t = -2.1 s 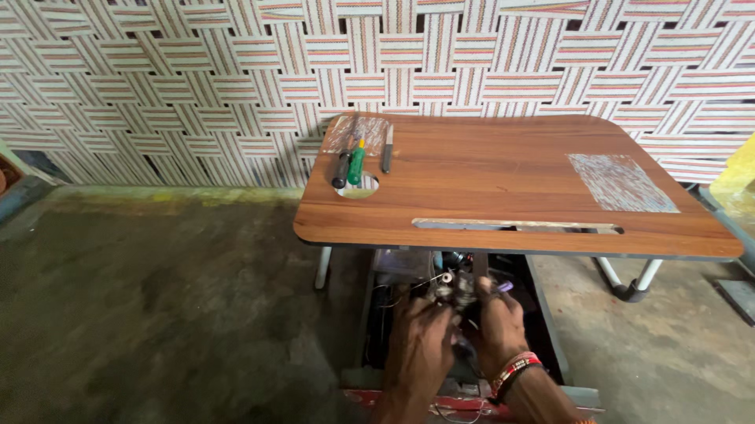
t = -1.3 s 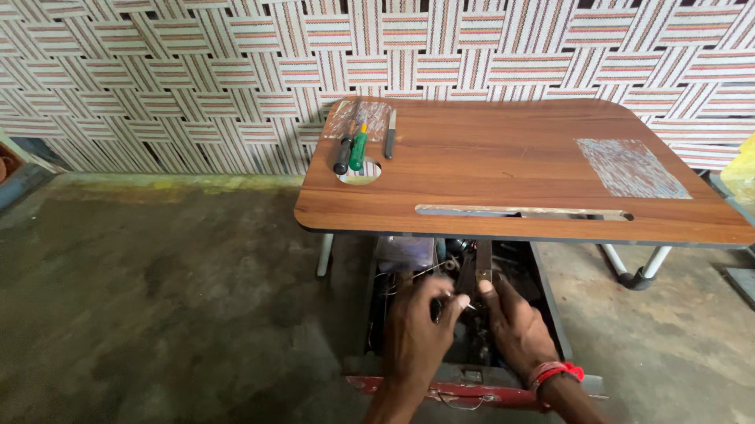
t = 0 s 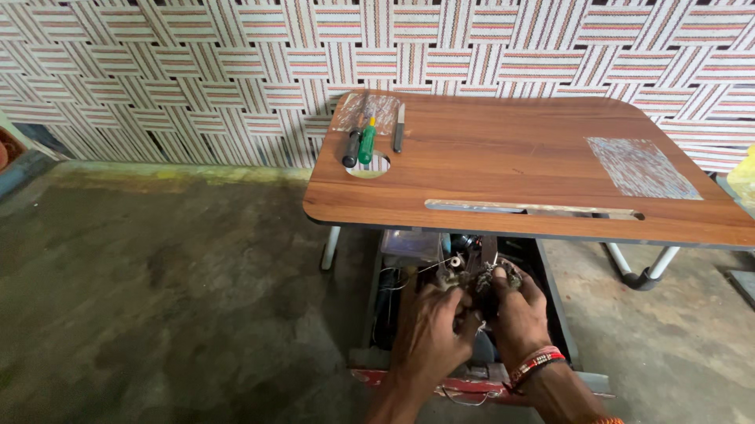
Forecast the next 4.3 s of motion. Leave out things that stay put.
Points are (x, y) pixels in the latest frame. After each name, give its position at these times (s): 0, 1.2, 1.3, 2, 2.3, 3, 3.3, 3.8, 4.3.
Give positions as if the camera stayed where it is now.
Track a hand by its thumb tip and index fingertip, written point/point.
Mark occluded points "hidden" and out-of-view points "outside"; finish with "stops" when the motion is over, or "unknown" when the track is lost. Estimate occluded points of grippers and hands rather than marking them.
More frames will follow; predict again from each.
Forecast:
dirty dark rag: (486, 286) (517, 281) (518, 274) (507, 174) (544, 153) (488, 188) (509, 166) (500, 209) (505, 142)
small purple-handled screwdriver: (492, 269) (531, 249) (534, 239) (511, 198) (501, 180) (432, 145) (452, 176) (420, 137) hidden
left hand: (473, 318)/(468, 310) (499, 323)/(493, 300) (497, 306)/(487, 294) (487, 177)/(483, 180) (491, 186)/(486, 181) (423, 112)/(414, 101) (446, 150)/(450, 116) (388, 86)/(389, 82) (469, 133)/(455, 135)
right hand: (501, 273)/(498, 265) (524, 264)/(503, 261) (520, 249)/(501, 258) (534, 136)/(501, 156) (571, 110)/(544, 122) (474, 170)/(482, 172) (516, 121)/(509, 147) (479, 190)/(483, 197) (478, 141)/(472, 137)

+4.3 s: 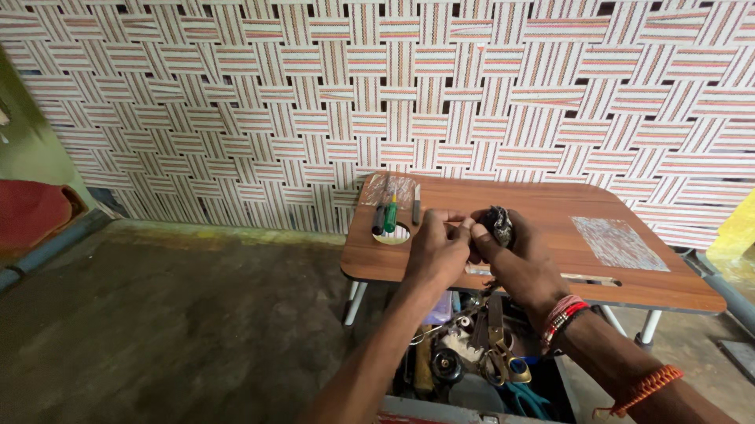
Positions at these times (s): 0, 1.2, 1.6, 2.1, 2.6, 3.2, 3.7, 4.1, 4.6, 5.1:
dirty dark rag: (494, 230) (478, 240) (470, 244) (485, 276) (465, 247) (477, 243) (544, 229) (482, 251) (485, 248) (501, 233)
small purple-handled screwdriver: hidden (449, 233) (439, 234) (425, 235) (439, 238) (438, 238) (475, 262) (466, 243) (455, 253) (476, 260)
left hand: (469, 221)/(460, 220) (459, 271)/(465, 270) (451, 233)/(444, 230) (401, 205)/(404, 212) (423, 221)/(426, 217) (424, 249)/(427, 254) (452, 281)/(450, 276) (470, 270)/(474, 272) (453, 276)/(458, 275) (465, 281)/(459, 275)
right hand: (476, 229)/(472, 224) (476, 224)/(462, 237) (453, 245)/(457, 242) (468, 276)/(468, 247) (448, 252)/(457, 234) (473, 230)/(463, 252) (556, 195)/(536, 208) (474, 239)/(467, 257) (496, 208)/(471, 238) (507, 208)/(489, 217)

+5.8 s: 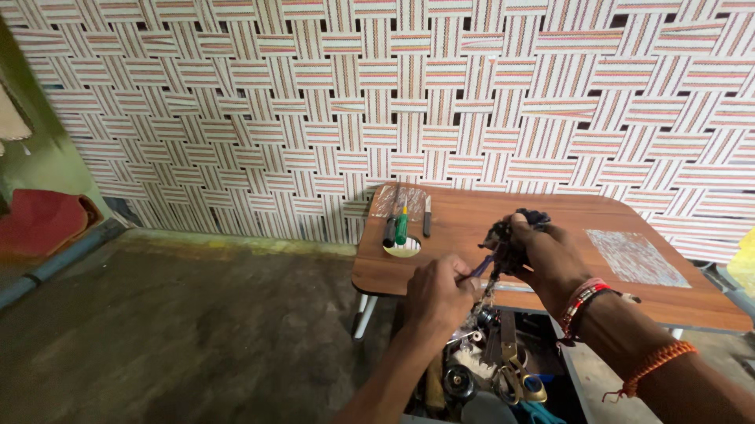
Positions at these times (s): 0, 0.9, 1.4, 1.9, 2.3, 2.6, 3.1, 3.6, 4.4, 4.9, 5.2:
dirty dark rag: (513, 241) (489, 239) (484, 233) stops
small purple-handled screwdriver: (485, 265) (481, 224) (477, 219) stops
left hand: (477, 281)/(467, 276) (471, 252)/(464, 240) (471, 253)/(459, 244) (472, 253)/(457, 244) (470, 252)/(456, 248) (472, 250)/(456, 246) stops
right hand: (518, 217)/(505, 227) (476, 231)/(480, 236) (472, 226)/(478, 231) (473, 225)/(481, 230) stops

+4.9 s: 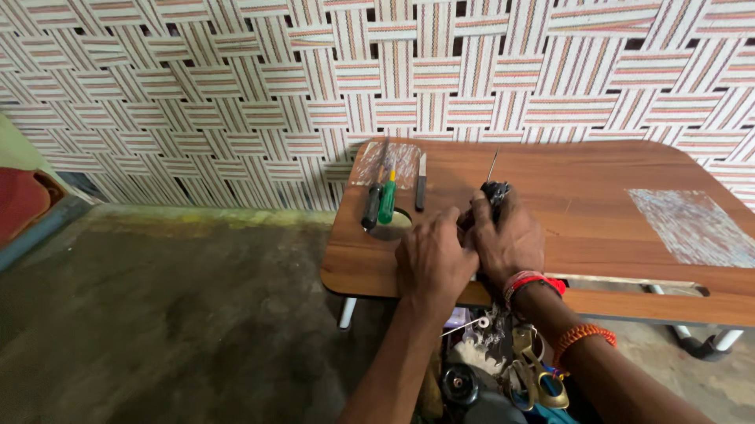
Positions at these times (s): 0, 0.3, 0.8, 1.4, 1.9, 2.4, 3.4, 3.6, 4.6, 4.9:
left hand: (474, 231)/(455, 223) (475, 230)/(455, 228) (473, 230)/(457, 229) (472, 233)/(458, 229) (476, 229)/(455, 228) (472, 228)/(454, 230) (472, 214)/(453, 221) (469, 218)/(451, 224) (467, 226)/(459, 216) (475, 225)/(458, 227)

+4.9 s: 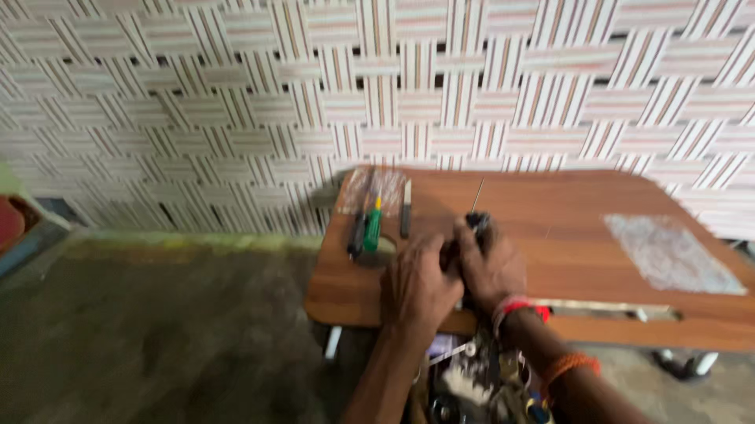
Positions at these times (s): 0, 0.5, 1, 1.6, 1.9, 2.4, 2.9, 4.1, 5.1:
dirty dark rag: (475, 230) (478, 231) (488, 235) (484, 274) (422, 251) (400, 206) (398, 229) (391, 233) (410, 225)
small purple-handled screwdriver: (472, 214) (461, 240) (453, 230) (414, 249) (404, 235) hidden hidden hidden (383, 224)
left hand: (456, 250)/(441, 251) (449, 257)/(440, 259) (426, 243)/(422, 250) (394, 274)/(399, 267) (389, 270)/(385, 258) (382, 255)/(354, 201) (378, 255)/(352, 211) (366, 252)/(353, 216) (365, 255)/(352, 216)
right hand: (460, 225)/(468, 229) (476, 207)/(483, 228) (495, 201)/(480, 214) (455, 256)/(453, 277) (393, 249)/(399, 262) (379, 212)/(396, 213) (377, 237)/(394, 226) (370, 242)/(379, 221) (393, 234)/(400, 215)

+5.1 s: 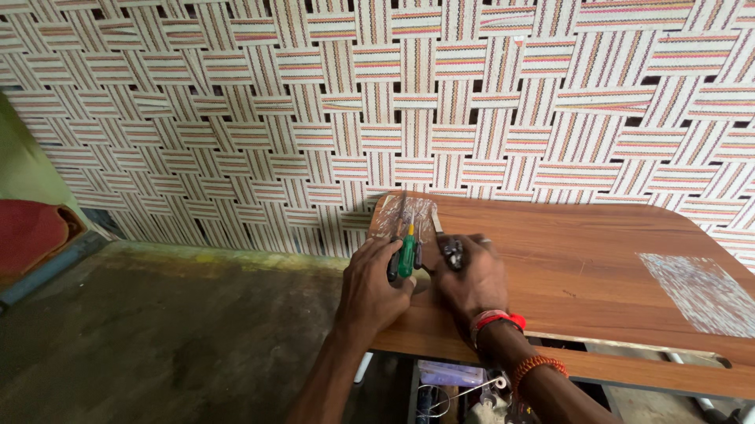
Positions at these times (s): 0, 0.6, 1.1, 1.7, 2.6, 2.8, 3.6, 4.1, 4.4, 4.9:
dirty dark rag: (453, 253) (450, 255) (465, 250) (568, 316) hidden hidden hidden hidden hidden hidden
large brass-handled scissors: outside outside outside outside outside outside (552, 416) (554, 399) (556, 400) outside
left hand: (408, 280)/(396, 242) (410, 278)/(397, 241) (411, 281)/(395, 242) (494, 336)/(493, 280) outside outside outside/(501, 401) (449, 412)/(453, 388) (426, 407)/(441, 387) (424, 419)/(439, 394)
right hand: (436, 262)/(442, 242) (436, 259)/(448, 256) (441, 248)/(455, 243) (548, 299)/(549, 302) outside outside outside/(558, 416) outside/(526, 416) outside/(549, 417) outside

